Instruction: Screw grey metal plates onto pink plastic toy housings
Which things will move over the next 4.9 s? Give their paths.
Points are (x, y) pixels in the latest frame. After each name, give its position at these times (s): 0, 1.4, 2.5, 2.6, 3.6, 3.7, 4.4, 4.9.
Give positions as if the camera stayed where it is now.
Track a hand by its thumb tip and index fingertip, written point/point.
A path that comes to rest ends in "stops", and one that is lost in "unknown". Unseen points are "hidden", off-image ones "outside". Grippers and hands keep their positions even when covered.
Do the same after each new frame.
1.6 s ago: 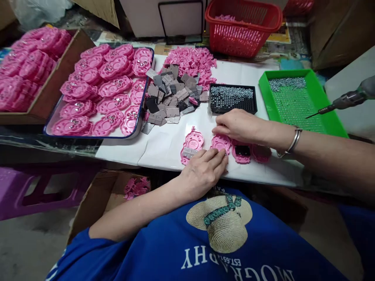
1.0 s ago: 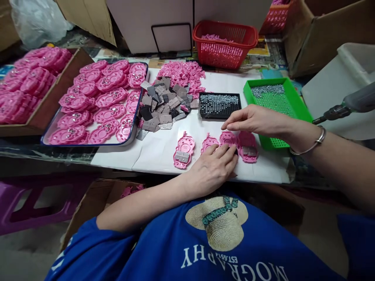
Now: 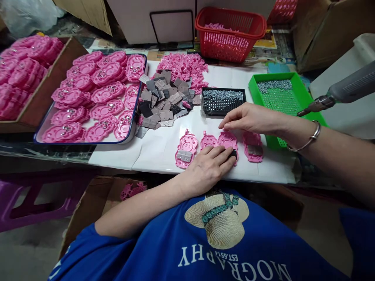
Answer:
left hand: (226, 165)/(235, 158) (224, 166)/(234, 159) (249, 170)/(252, 154) (248, 168)/(252, 154) (244, 164)/(250, 156) (245, 164)/(250, 156) (245, 165)/(248, 158) (244, 165)/(248, 158)

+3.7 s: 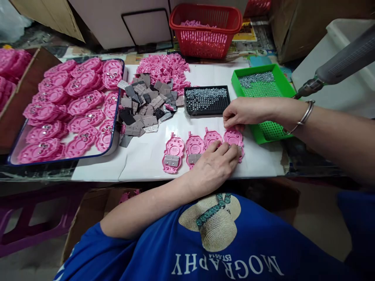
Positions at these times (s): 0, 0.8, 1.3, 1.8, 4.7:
left hand: (233, 162)/(238, 153) (233, 163)/(236, 155) (232, 163)/(237, 156) (232, 163)/(237, 155) (156, 66)/(170, 84)
right hand: (226, 127)/(229, 130) (223, 128)/(228, 126) (222, 127)/(230, 127) (220, 84)/(222, 90) (223, 116)/(223, 110)

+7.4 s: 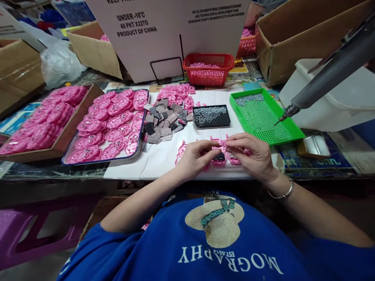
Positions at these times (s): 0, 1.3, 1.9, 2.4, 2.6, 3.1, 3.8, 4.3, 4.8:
small pink plastic clip: (223, 144) (231, 142) (232, 140) hidden hidden hidden hidden hidden hidden
small pink plastic clip: hidden hidden hidden (245, 141) (237, 143) (225, 140) (222, 143) (218, 128) (222, 133)
left hand: (222, 151)/(222, 146) (231, 160)/(231, 157) (230, 160)/(231, 158) (238, 148)/(230, 140) (236, 151)/(234, 143) (217, 146)/(218, 145) (220, 147)/(218, 142) (221, 132)/(218, 137) (217, 147)/(217, 146)
right hand: (228, 150)/(225, 146) (232, 139)/(232, 141) (234, 139)/(237, 143) (252, 119)/(226, 124) (243, 124)/(221, 121) (228, 139)/(223, 131) (226, 145)/(222, 143) (217, 141)/(221, 136) (225, 136)/(221, 134)

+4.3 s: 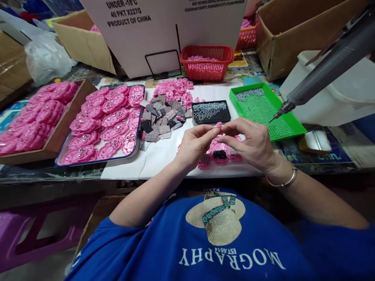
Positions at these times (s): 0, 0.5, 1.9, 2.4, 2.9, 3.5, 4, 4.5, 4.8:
small pink plastic clip: (219, 125) (223, 130) (217, 141) hidden hidden hidden hidden hidden hidden
small pink plastic clip: hidden hidden hidden (197, 147) (201, 140) (199, 139) (197, 144) (201, 142) (200, 142)
left hand: (223, 129)/(219, 134) (219, 144)/(217, 143) (215, 163)/(221, 156) (190, 125)/(202, 128) (193, 136)/(199, 145) (195, 142)/(198, 149) (196, 143)/(196, 155) (201, 164)/(203, 157) (199, 164)/(203, 160)
right hand: (219, 138)/(222, 133) (226, 133)/(222, 130) (215, 139)/(219, 142) (200, 153)/(198, 146) (201, 140)/(202, 139) (198, 141)/(199, 135) (203, 146)/(198, 143) (203, 143)/(205, 143) (202, 144)/(205, 145)

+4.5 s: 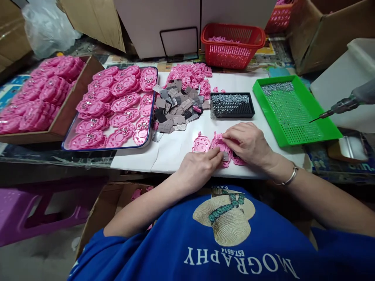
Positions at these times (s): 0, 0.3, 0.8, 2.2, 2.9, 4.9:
left hand: (219, 161)/(221, 155) (217, 161)/(220, 157) (213, 162)/(222, 156) (204, 142)/(204, 140) (204, 168)/(206, 153) (252, 176)/(253, 157)
right hand: (223, 138)/(224, 139) (221, 140)/(223, 141) (221, 138)/(225, 141) (204, 154)/(205, 150) (212, 143)/(209, 138) unknown

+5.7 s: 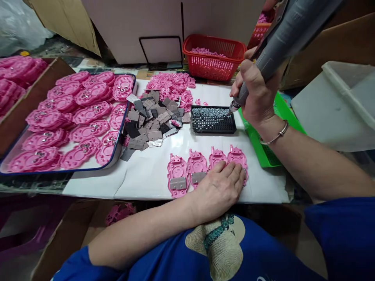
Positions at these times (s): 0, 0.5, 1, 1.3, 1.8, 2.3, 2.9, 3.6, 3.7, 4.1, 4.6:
grey electric screwdriver: (278, 47) (274, 50) (272, 50) (281, 61) (322, 81) (311, 107) (324, 100) (293, 69) (293, 68) (293, 67) (313, 61)
left hand: (238, 185)/(245, 172) (238, 185)/(245, 172) (238, 184)/(245, 172) (238, 184)/(245, 172) (237, 184)/(245, 172) (237, 184)/(245, 172) (237, 182)/(244, 172) (238, 182)/(244, 172) (238, 182)/(244, 173) (237, 182)/(244, 172) (242, 171)/(239, 167)
right hand: (245, 54)/(242, 55) (251, 55)/(237, 56) (236, 69)/(241, 68) (247, 77)/(251, 75) (290, 84)/(290, 76) (269, 121)/(270, 107) (280, 112)/(284, 97) (257, 79)/(260, 75) (256, 79)/(259, 77) (256, 82)/(262, 76) (280, 68)/(282, 66)

